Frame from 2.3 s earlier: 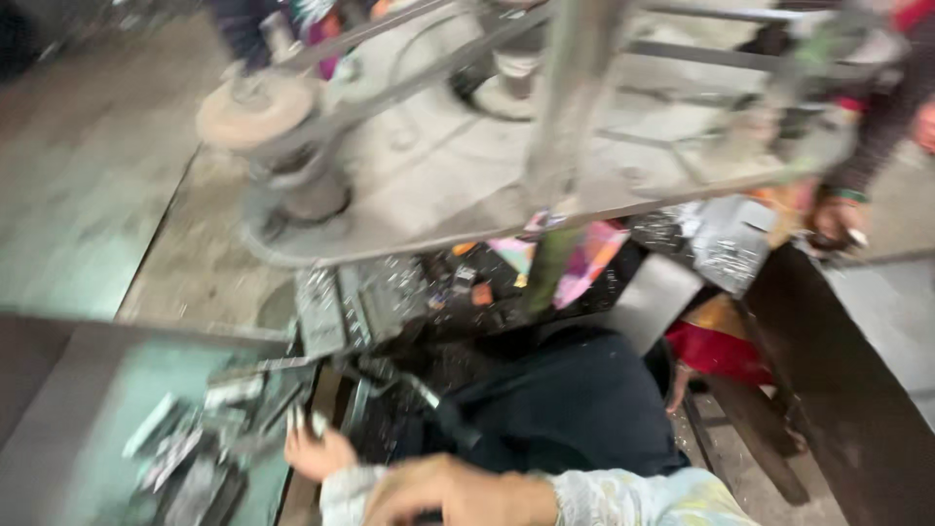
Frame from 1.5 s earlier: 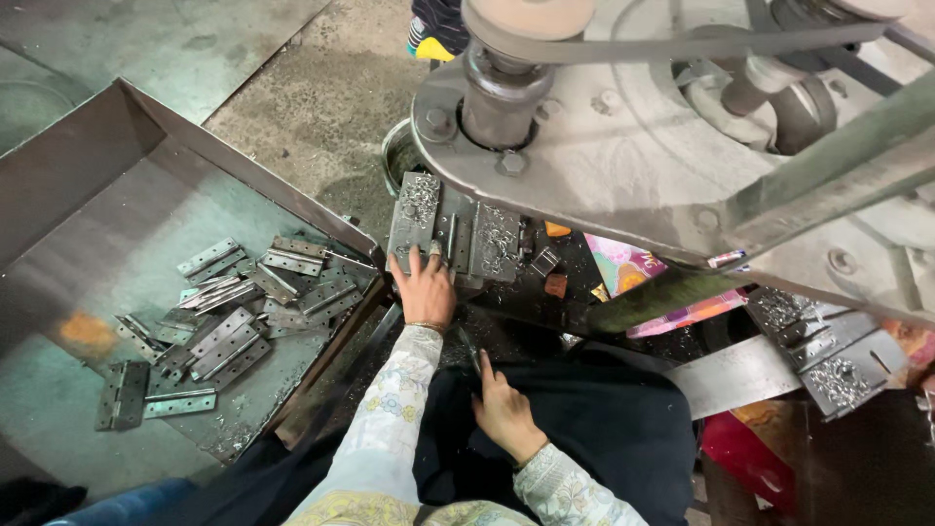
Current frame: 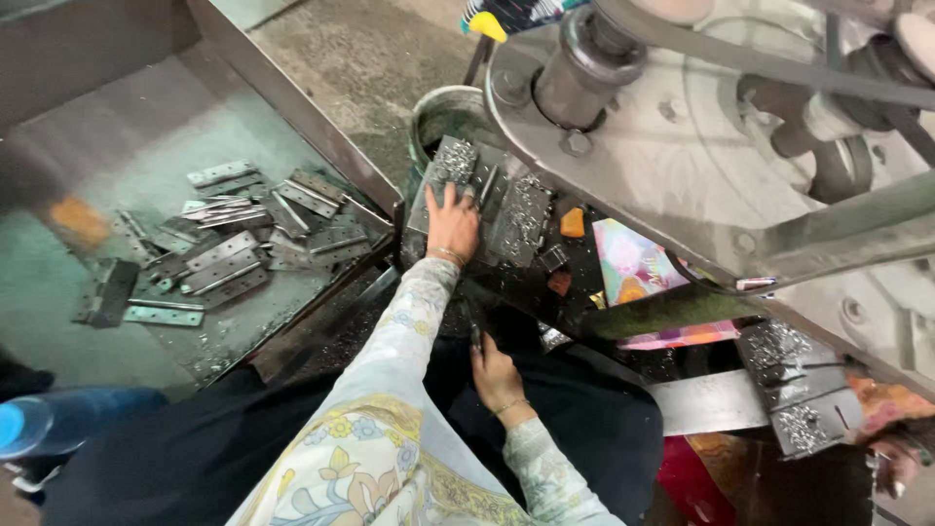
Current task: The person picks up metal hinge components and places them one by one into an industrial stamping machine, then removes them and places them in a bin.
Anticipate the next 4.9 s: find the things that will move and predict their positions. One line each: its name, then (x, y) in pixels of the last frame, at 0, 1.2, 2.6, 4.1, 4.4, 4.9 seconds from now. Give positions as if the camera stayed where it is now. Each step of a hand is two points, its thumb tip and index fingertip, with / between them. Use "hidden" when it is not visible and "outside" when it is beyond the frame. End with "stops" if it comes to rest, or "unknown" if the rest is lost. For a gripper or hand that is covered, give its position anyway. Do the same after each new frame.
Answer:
steel hinge: (486, 187) (488, 169) (487, 150) stops
steel hinge: hidden hidden (344, 199) (475, 208) (474, 201) (484, 195)
left hand: (475, 224)/(475, 214) (484, 210)/(479, 205) (346, 209)/(334, 202) (469, 232)/(469, 224) (465, 237)/(463, 230) (472, 230)/(470, 221)

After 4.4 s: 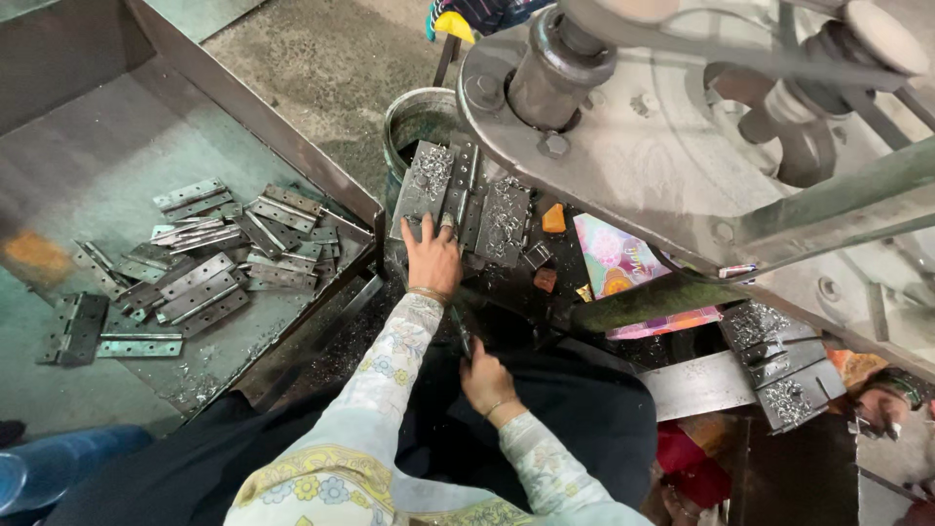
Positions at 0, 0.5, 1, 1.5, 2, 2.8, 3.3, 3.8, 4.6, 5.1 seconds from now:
machine lever with cloth-wrapped handle: (466, 338) (466, 346) (459, 349) (456, 353) (468, 345) (463, 343) (481, 361) (470, 330) (475, 340) (466, 344)
steel hinge: (459, 216) (468, 210) (467, 201) (467, 190) (471, 196) (469, 185) (473, 270) (464, 258) (460, 235) (454, 213)
left hand: (451, 253)/(449, 246) (458, 247)/(455, 237) (459, 233)/(457, 228) (456, 222)/(453, 218) (462, 230)/(458, 224) (463, 226)/(456, 221) (458, 309)/(457, 294) (456, 273)/(459, 256) (446, 258)/(443, 242) (450, 246)/(445, 241)
right hand: (463, 361)/(474, 338) (463, 365)/(476, 343) (459, 373)/(470, 349) (456, 373)/(466, 351) (468, 369)/(477, 347) (465, 366)/(473, 344) (480, 378)/(488, 355) (473, 334)/(486, 313) (466, 281)/(462, 255) (465, 396)/(487, 362)

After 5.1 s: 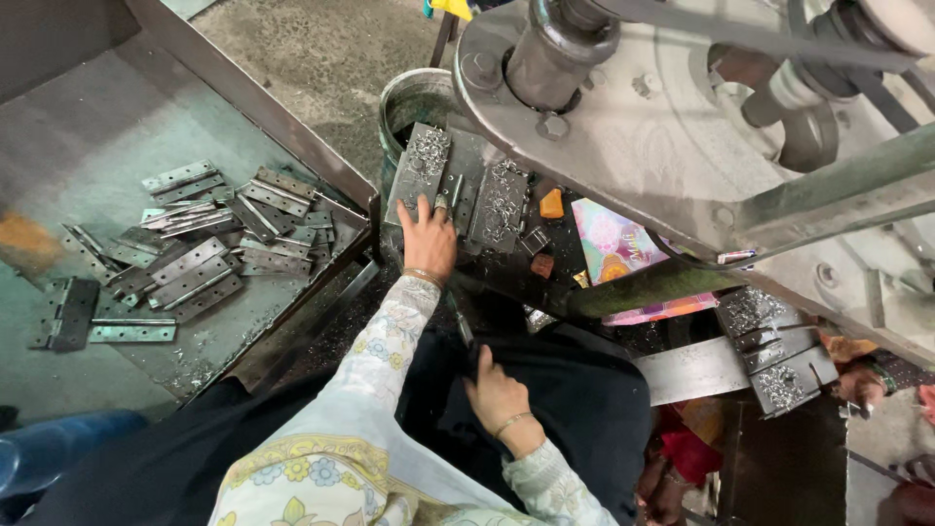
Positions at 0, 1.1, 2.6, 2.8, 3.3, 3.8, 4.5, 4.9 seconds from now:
steel hinge: (454, 199) (461, 189) (475, 164) (467, 162) stops
steel hinge: hidden hidden hidden hidden hidden (308, 208) (451, 235) (460, 212)
left hand: (450, 233)/(444, 228) (452, 225)/(448, 216) (465, 212)/(458, 202) (427, 222)/(422, 206) (299, 256)/(303, 244) (313, 211)/(318, 202) (437, 265)/(439, 252) (449, 247)/(450, 238)

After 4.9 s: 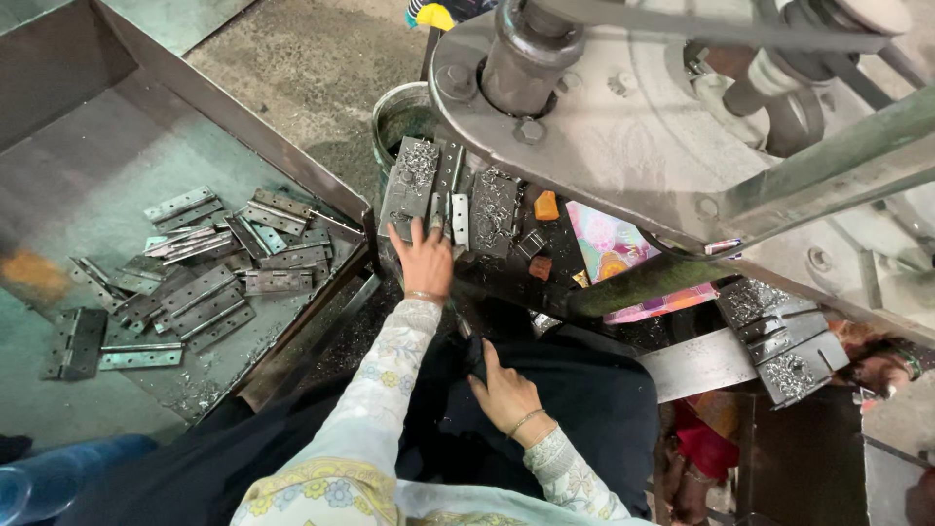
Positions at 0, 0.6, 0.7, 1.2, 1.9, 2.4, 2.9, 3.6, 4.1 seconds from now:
machine lever with cloth-wrapped handle: (467, 330) (460, 313) (463, 316) (457, 345) (462, 346) (462, 339) (457, 343) (456, 342) (461, 336)
steel hinge: (450, 219) (446, 207) (448, 208) (446, 197) (454, 190) (447, 184) (452, 183) (455, 162) (441, 224)
left hand: (442, 253)/(442, 245) (443, 240)/(440, 233) (445, 236)/(442, 232) (446, 234)/(438, 233) (446, 226)/(445, 218) (441, 219)/(440, 217) (442, 221)/(441, 208) (448, 204)/(443, 200) (434, 267)/(432, 261)
right hand: (471, 378)/(489, 336) (472, 359)/(488, 317) (473, 361)/(489, 320) (461, 404)/(481, 369) (464, 404)/(481, 363) (468, 395)/(487, 357) (464, 402)/(483, 360) (459, 400)/(479, 362) (467, 389)/(486, 350)

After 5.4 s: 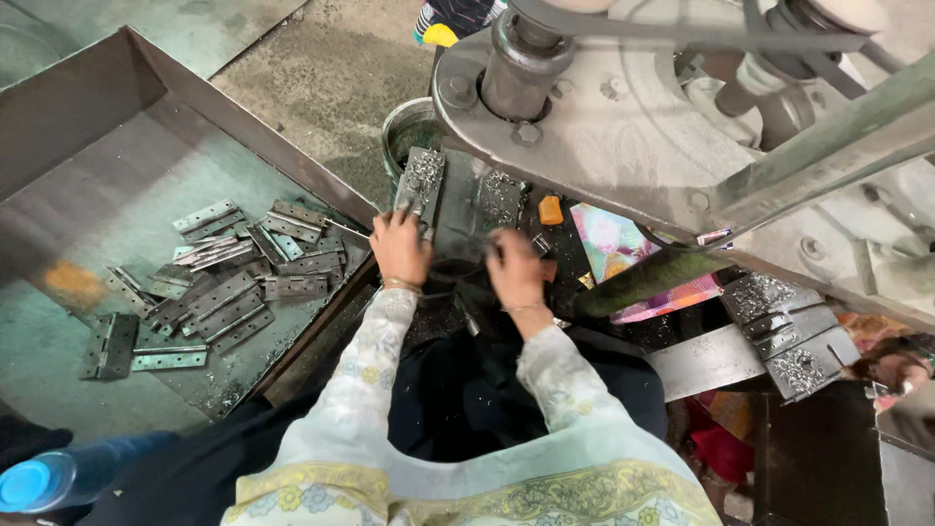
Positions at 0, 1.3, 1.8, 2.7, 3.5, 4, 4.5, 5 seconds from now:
steel hinge: (425, 232) (453, 209) (455, 188) (452, 174) stops
steel hinge: (267, 245) (267, 245) (267, 245) (267, 245) (267, 245) (267, 245) (264, 238) (269, 267)
left hand: (428, 242)/(424, 221) (447, 238)/(445, 232) (451, 218)/(447, 214) (450, 218)/(443, 218) (251, 267)/(252, 257) (310, 288)/(315, 269) (294, 283)/(289, 265) (277, 270)/(242, 261)
right hand: (493, 252)/(498, 239) (479, 374)/(495, 336) (477, 368)/(495, 331) (472, 371)/(488, 334) (473, 355)/(486, 321) stops

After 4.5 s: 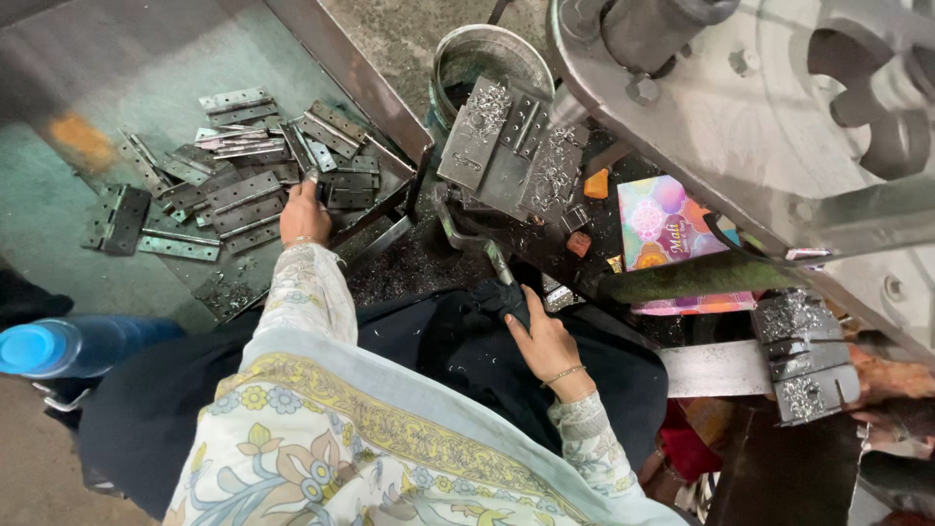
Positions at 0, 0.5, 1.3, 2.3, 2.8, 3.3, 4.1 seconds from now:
machine lever with cloth-wrapped handle: (503, 272) (501, 280) (492, 265) (478, 267) (492, 260) (490, 256) (513, 281)
steel hinge: (301, 150) (305, 185) (389, 195) (475, 236) (546, 295) (544, 285) (509, 307)
left hand: (315, 205)/(313, 185) (302, 188)/(266, 170) (364, 190)/(355, 161) (409, 209)/(415, 150) (462, 250)/(469, 198) (459, 247)/(463, 193) (450, 262)/(447, 213)
right hand: (509, 317)/(525, 285) (506, 324)/(523, 288) (487, 312)/(508, 289) (476, 311)/(481, 276) (484, 307)/(492, 269) (485, 306)/(487, 273) (507, 326)/(519, 290)

